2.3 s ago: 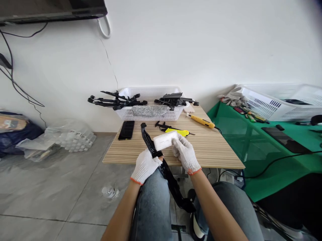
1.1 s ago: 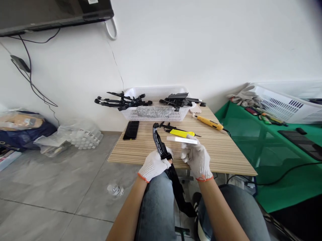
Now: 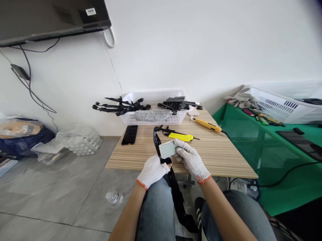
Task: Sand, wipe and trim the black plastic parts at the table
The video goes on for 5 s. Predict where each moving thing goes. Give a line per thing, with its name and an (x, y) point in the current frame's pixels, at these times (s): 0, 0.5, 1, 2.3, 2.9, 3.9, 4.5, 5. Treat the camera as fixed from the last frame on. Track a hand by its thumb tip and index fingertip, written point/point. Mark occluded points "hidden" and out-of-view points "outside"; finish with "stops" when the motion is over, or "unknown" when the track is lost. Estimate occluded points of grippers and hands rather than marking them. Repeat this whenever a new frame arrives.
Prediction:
long black plastic part: (170, 175) (165, 169) (162, 165) (165, 172) (165, 171) (165, 169) (167, 173) (165, 170)
white sanding block: (168, 149) (175, 142) (166, 163) (164, 155) (165, 151) (162, 154) (160, 164) (167, 158)
left hand: (170, 163)/(170, 157) (163, 148)/(158, 147) (150, 145)/(152, 144) (151, 151)/(151, 147) (152, 150)/(152, 147) (149, 145)/(156, 145) (147, 147)/(153, 147) (145, 150)/(148, 143)
right hand: (176, 149)/(173, 143) (180, 150)/(177, 142) (167, 149)/(173, 155) (167, 144)/(166, 143) (169, 143)/(167, 142) (165, 152)/(164, 149) (164, 152)/(164, 150) (169, 148)/(169, 149)

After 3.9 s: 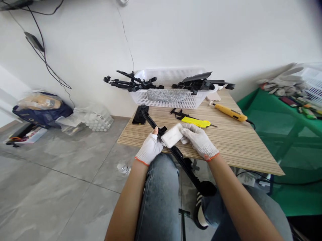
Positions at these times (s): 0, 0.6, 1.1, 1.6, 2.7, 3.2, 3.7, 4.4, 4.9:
long black plastic part: (175, 151) (176, 155) (174, 152) (171, 153) (170, 153) (171, 153) (168, 150) (168, 146) (168, 145)
white sanding block: (172, 136) (169, 146) (178, 140) (181, 142) (174, 137) (173, 137) (177, 141) (174, 147) (173, 146)
left hand: (159, 125)/(167, 127) (157, 128)/(163, 129) (155, 130)/(158, 124) (154, 133)/(157, 125) (152, 126)/(162, 125) (151, 127)/(161, 123) (146, 130)/(154, 124) (146, 129)/(153, 124) (150, 128)/(156, 124)
right hand: (176, 134)/(175, 131) (176, 134)/(175, 132) (181, 130)/(181, 132) (182, 131)/(182, 134) (180, 135)/(179, 129) (181, 134)/(179, 130) (184, 133)/(181, 131) (184, 139)/(182, 133) (184, 137)/(183, 133)

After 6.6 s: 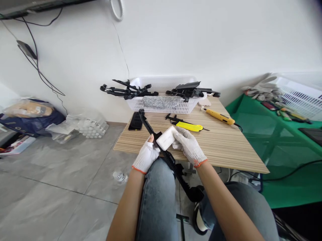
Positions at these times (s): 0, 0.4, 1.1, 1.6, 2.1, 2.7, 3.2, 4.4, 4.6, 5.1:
long black plastic part: (168, 157) (169, 160) (168, 158) (167, 155) (167, 154) (163, 150) (161, 150) (158, 139) stops
white sanding block: (167, 139) (162, 147) (167, 142) (177, 150) (179, 151) (197, 150) (184, 166) (189, 132) (188, 134) (189, 136)
left hand: (154, 133)/(160, 129) (153, 132)/(161, 131) (152, 133)/(159, 132) (154, 135)/(156, 131) (151, 136)/(154, 131) (139, 138)/(144, 131) (145, 136)/(143, 131) unknown
right hand: (171, 135)/(173, 131) (169, 138)/(171, 138) (173, 136)/(174, 136) (178, 139)/(176, 137) (180, 140)/(180, 138) (203, 138)/(201, 135) (197, 162)/(196, 157) (196, 127)/(197, 125) (195, 132)/(199, 126) (198, 133)/(197, 132)

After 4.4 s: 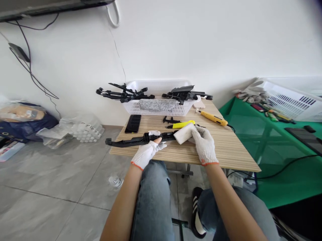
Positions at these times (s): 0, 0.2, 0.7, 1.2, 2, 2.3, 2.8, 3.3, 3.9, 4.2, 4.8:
long black plastic part: (155, 141) (154, 139) (153, 140) (152, 140) (153, 142) (151, 143) (149, 143) (148, 143) (152, 142) (154, 139) (153, 140)
white sanding block: (184, 133) (184, 135) (184, 138) (191, 138) (177, 136) (176, 136) (180, 134) (174, 138) (179, 136) stops
right hand: (191, 128)/(192, 126) (190, 134)/(194, 127) (193, 135)/(192, 133) (199, 135)/(200, 135) (174, 138)/(188, 133) (169, 139)/(183, 131) (174, 137)/(187, 129) (168, 141)/(182, 131) (173, 140)/(185, 130) (174, 139)/(187, 129) (174, 137)/(189, 131)

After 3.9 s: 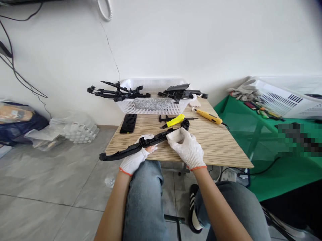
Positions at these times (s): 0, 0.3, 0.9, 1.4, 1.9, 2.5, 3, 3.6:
left hand: (155, 145)/(152, 137) (149, 139)/(150, 135) (151, 141)/(149, 136) unknown

